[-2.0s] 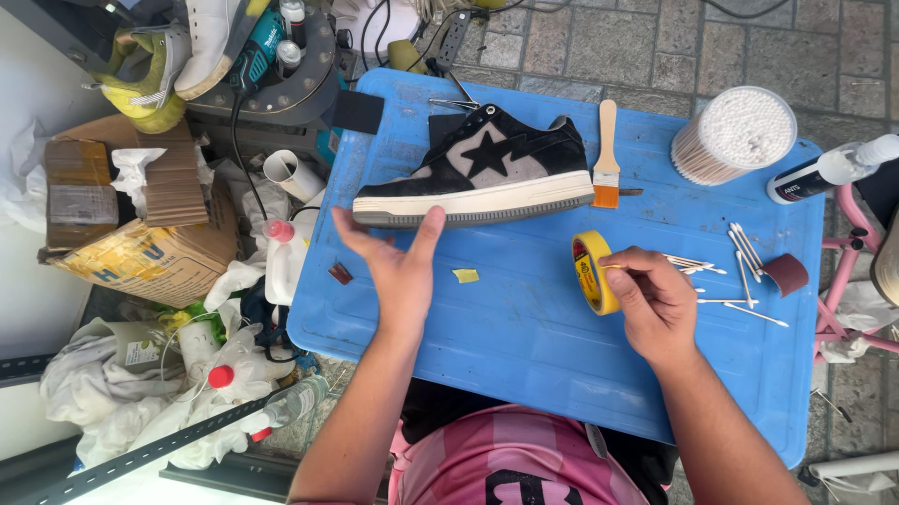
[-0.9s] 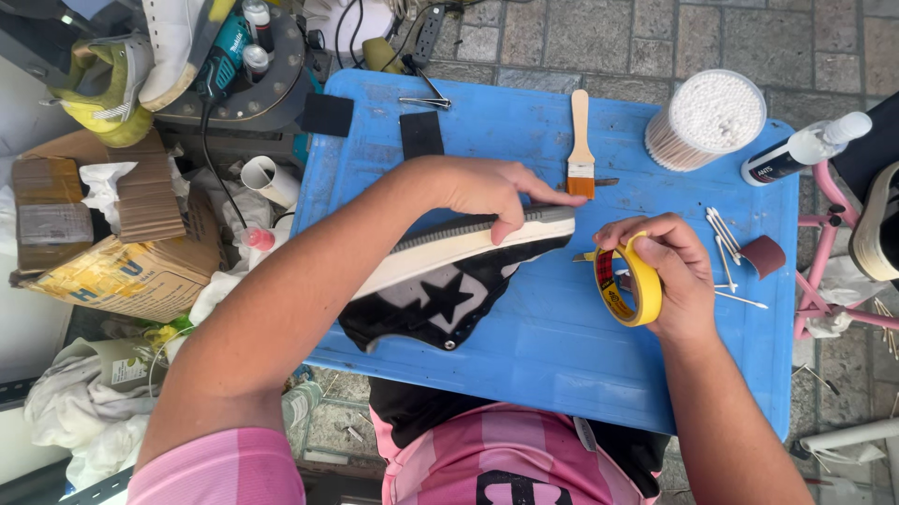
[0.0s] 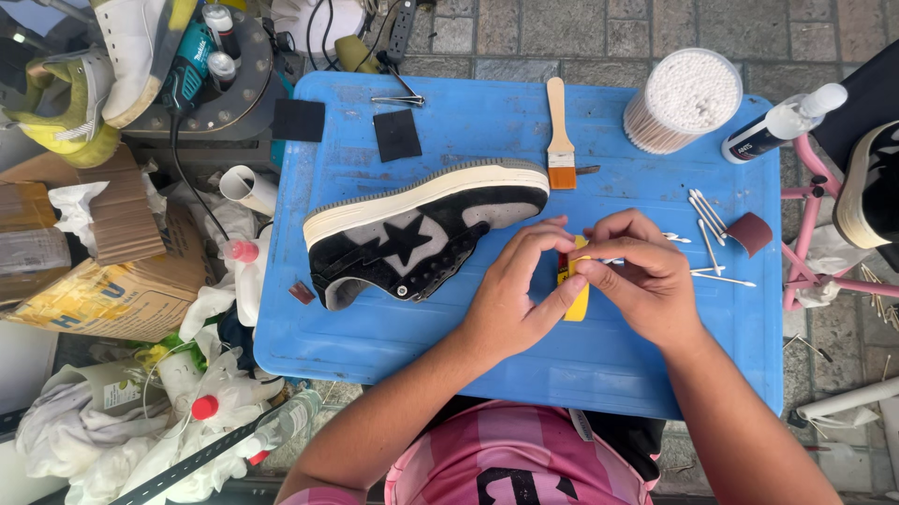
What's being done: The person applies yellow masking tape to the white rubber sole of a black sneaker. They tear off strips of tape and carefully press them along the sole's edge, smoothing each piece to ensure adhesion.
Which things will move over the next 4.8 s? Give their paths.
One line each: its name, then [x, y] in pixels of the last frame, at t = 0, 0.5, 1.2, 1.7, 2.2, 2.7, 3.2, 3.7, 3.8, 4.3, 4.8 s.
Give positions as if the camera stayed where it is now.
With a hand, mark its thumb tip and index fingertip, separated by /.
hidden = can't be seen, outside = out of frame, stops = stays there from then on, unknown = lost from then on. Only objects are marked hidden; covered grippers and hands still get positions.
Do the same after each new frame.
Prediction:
roll of yellow masking tape: [573, 278] [558, 279] [554, 282] [554, 280] [559, 270] [555, 281] [553, 280] stops
small yellow craft knife: hidden hidden hidden [598, 276] [605, 263] [601, 256] hidden hidden hidden hidden hidden
left hand: [585, 281]/[571, 247] [568, 275]/[554, 260] [560, 261]/[555, 258] [552, 252]/[544, 246] [551, 260]/[565, 252] [573, 290]/[574, 242] [573, 295]/[575, 238] [571, 293]/[575, 238] [572, 292]/[575, 238] [563, 290]/[567, 238] [559, 289]/[565, 238]
right hand: [584, 272]/[578, 255] [576, 266]/[577, 250] [595, 250]/[588, 238] [565, 304]/[587, 268] [575, 280]/[603, 254] [605, 261]/[608, 248] [582, 246]/[587, 242] [580, 243]/[585, 239] [575, 248]/[580, 242] [567, 247]/[572, 242] [562, 247]/[568, 241]

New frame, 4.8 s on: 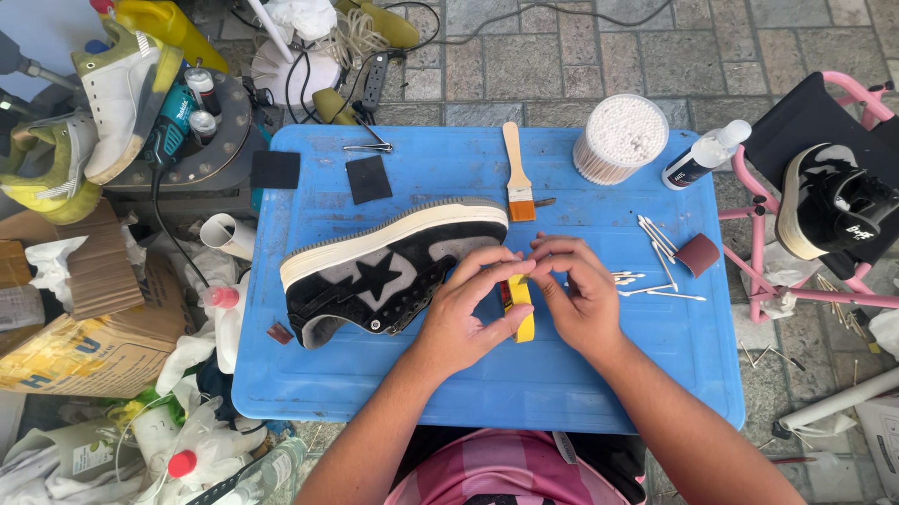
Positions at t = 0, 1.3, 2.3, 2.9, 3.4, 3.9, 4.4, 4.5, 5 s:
roll of yellow masking tape: [517, 304] [518, 306] [519, 301] [522, 308] [559, 275] [542, 283] [549, 287] stops
small yellow craft knife: hidden [532, 283] [561, 260] [547, 259] stops
small scrap of yellow tape: hidden hidden hidden [494, 292] [492, 311] [489, 329] [452, 404] [440, 408] [365, 369]
left hand: [530, 314]/[531, 266] [533, 316]/[531, 264] [524, 292]/[496, 262] [497, 297]/[471, 291] [501, 333]/[501, 327] [516, 312]/[508, 291] [518, 314]/[508, 302] [518, 307]/[510, 296] [533, 302]/[526, 286]
right hand: [531, 274]/[536, 268] [531, 280]/[537, 277] [563, 266]/[567, 253] [532, 335]/[525, 333] [566, 305]/[561, 301] [540, 324]/[550, 309] [538, 332]/[549, 316] [539, 330]/[552, 316] [541, 325]/[555, 311]

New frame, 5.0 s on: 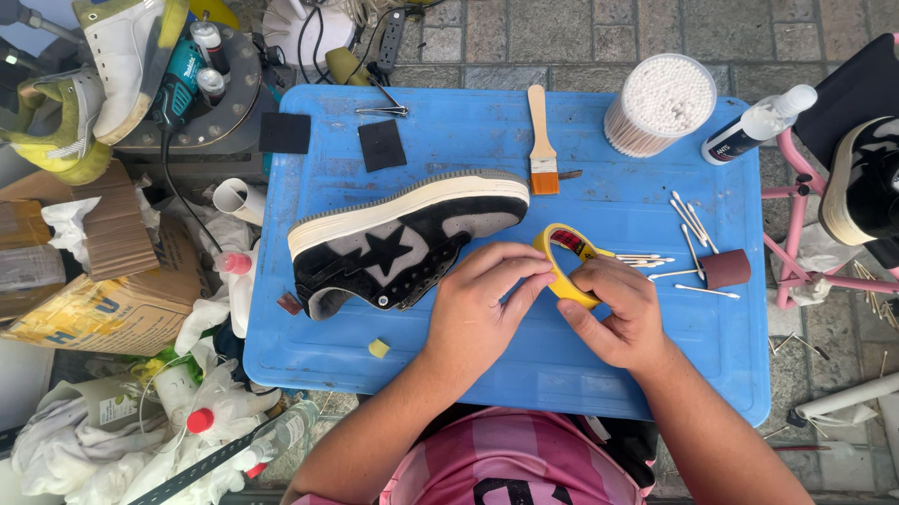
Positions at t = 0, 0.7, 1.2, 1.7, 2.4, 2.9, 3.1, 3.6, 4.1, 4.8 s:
roll of yellow masking tape: [570, 264] [551, 166] [531, 161] [535, 181] [553, 199] [567, 210] [569, 213] stops
left hand: [550, 282]/[545, 264] [486, 174]/[478, 173] [458, 174]/[462, 178] [449, 191]/[462, 197] [467, 214]/[471, 215] [458, 212]/[465, 213] [460, 214]/[466, 217] [461, 221]/[460, 222] [459, 224]/[457, 224] [458, 225]/[451, 224]
right hand: [558, 306]/[573, 291] [549, 221]/[567, 201] [521, 188]/[536, 156] [536, 179]/[549, 171] [541, 194]/[558, 189] [560, 188]/[564, 176] [553, 203]/[569, 185] [558, 193]/[546, 183] [558, 190]/[546, 179] [561, 188]/[547, 176]

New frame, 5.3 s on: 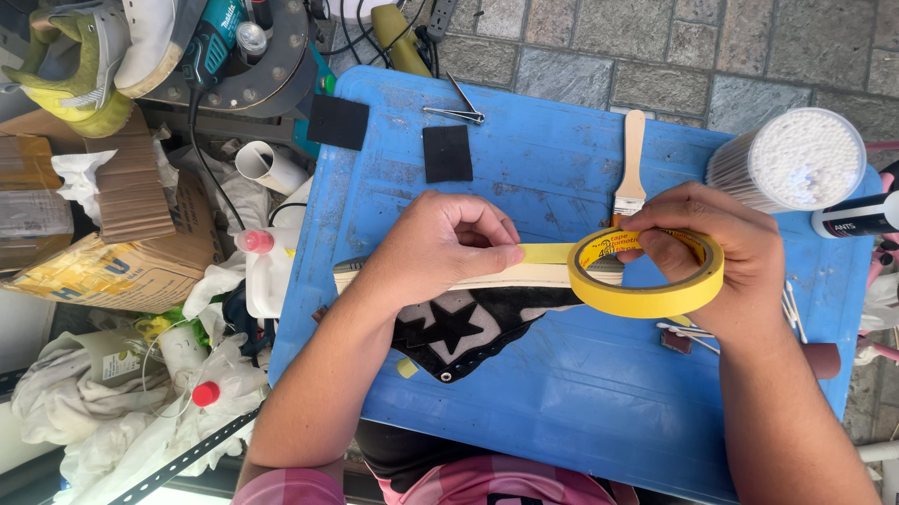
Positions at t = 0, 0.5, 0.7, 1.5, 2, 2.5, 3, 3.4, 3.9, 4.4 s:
left hand: [517, 256]/[508, 252] [517, 257]/[508, 252] [517, 257]/[508, 252] [519, 256]/[511, 252] [521, 255]/[512, 250] [519, 257]/[511, 246] [525, 257]/[526, 225] [523, 260]/[540, 226] [531, 258]/[548, 235] [537, 255]/[550, 234]

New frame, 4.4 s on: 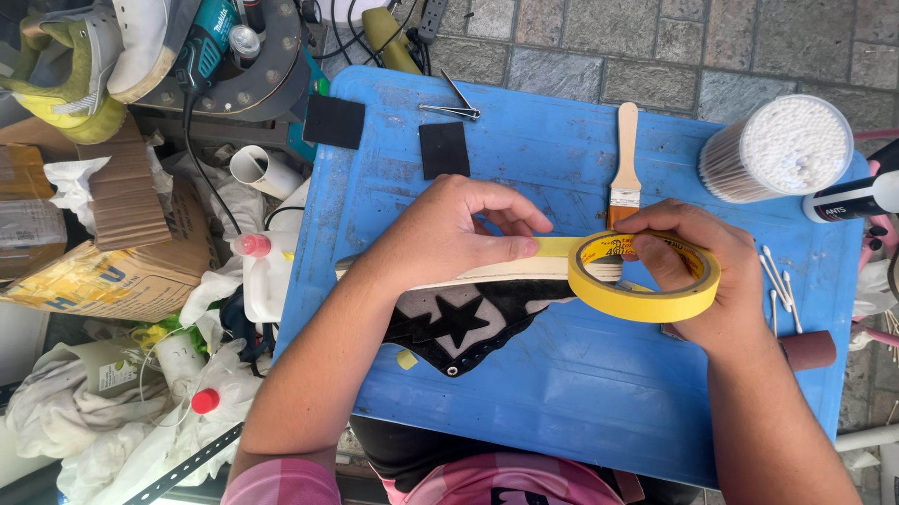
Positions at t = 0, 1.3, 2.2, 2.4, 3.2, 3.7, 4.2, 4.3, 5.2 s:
left hand: [536, 248]/[548, 227] [533, 260]/[553, 238] [545, 261]/[552, 246] [554, 256]/[556, 242] [553, 261]/[549, 249] [562, 263]/[553, 251] [560, 263]/[551, 252] [560, 264]/[552, 253] [560, 252]/[549, 239]

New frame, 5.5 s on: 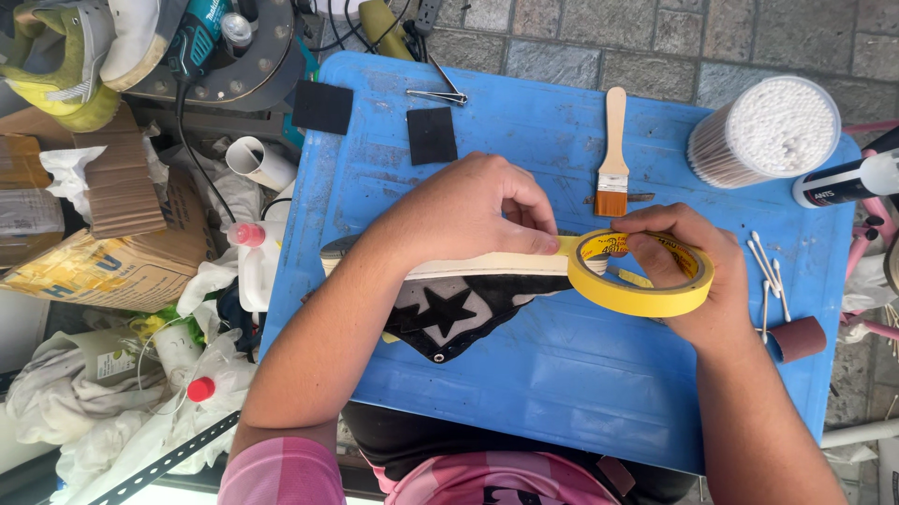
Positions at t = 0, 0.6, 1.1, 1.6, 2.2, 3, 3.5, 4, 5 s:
left hand: [557, 252]/[552, 239] [555, 255]/[547, 246] [552, 255]/[543, 248] [551, 253]/[540, 245] [554, 263]/[536, 249] [555, 269]/[540, 248] [558, 270]/[543, 246] [554, 267]/[548, 244] [504, 255]/[530, 223]

